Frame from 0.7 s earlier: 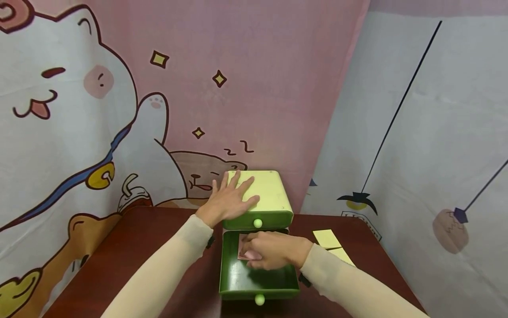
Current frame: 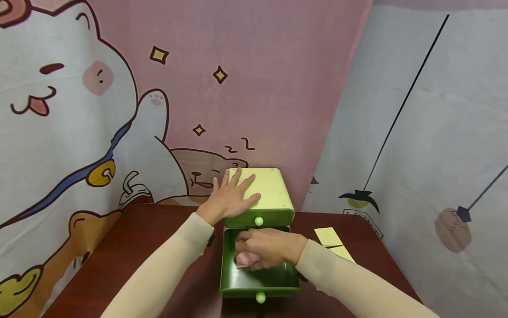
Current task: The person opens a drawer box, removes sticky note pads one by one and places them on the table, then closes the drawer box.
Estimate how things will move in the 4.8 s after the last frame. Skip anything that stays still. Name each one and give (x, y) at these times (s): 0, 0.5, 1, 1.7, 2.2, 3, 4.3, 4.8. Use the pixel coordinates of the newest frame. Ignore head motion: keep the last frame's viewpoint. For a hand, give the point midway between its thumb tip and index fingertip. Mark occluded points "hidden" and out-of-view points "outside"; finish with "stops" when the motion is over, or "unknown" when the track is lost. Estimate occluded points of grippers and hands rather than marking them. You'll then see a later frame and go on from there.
pink sticky note pad: (248, 257) (246, 259) (245, 261) (246, 263) (245, 262) (245, 258) (262, 257) (275, 252)
right hand: (250, 266) (250, 268) (248, 268) (249, 268) (249, 267) (246, 263) (260, 262) (278, 258)

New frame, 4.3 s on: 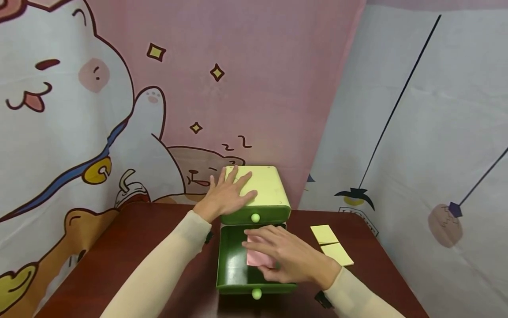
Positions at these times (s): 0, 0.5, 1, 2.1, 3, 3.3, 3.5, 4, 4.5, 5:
pink sticky note pad: (259, 254) (271, 248) (288, 241) (307, 225) (304, 224) (299, 226) (296, 228) (294, 232) (298, 235) (299, 238)
right hand: (257, 259) (274, 254) (290, 246) (311, 227) (310, 227) (305, 229) (303, 231) (301, 236) (303, 243) (304, 245)

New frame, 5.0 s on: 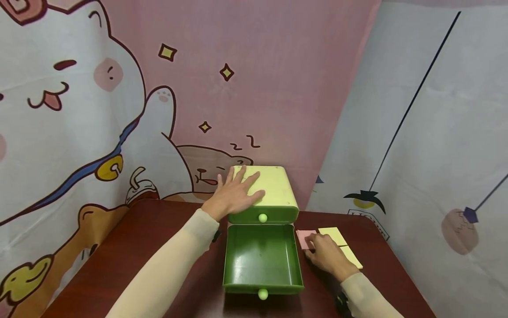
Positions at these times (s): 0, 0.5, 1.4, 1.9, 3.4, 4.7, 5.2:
right hand: (312, 247) (312, 244) (305, 245) (293, 253) (272, 279) (262, 295) (263, 299)

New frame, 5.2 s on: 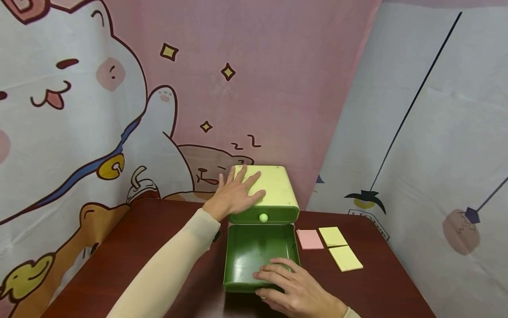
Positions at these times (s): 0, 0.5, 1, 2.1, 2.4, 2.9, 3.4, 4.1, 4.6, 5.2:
green drawer with round knob: (261, 260) (261, 258) (261, 253) (260, 245) (259, 244) (259, 241) (258, 238) (258, 235) stops
right hand: (264, 298) (266, 290) (268, 277) (266, 257) (266, 255) (267, 250) (265, 244) (264, 241) stops

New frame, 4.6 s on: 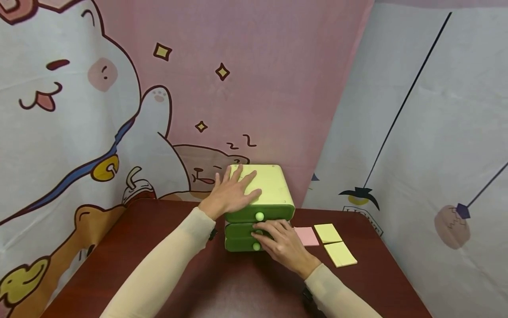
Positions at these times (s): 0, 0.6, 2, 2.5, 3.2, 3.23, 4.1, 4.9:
right hand: (261, 239) (260, 238) (262, 252) (262, 250) (262, 249) (262, 250) (261, 249) (262, 255)

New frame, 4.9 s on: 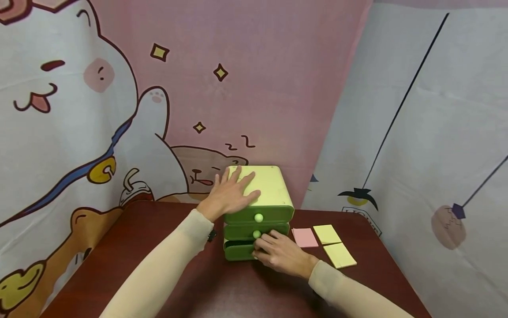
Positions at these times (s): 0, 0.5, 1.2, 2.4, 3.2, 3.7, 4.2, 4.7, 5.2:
green drawer with round knob: (253, 251) (253, 254) (254, 258) (255, 262) (257, 266) (258, 269) (259, 271) stops
right hand: (261, 257) (259, 263) (260, 272) (262, 282) (261, 289) (262, 295) (267, 301) (266, 305) (266, 311)

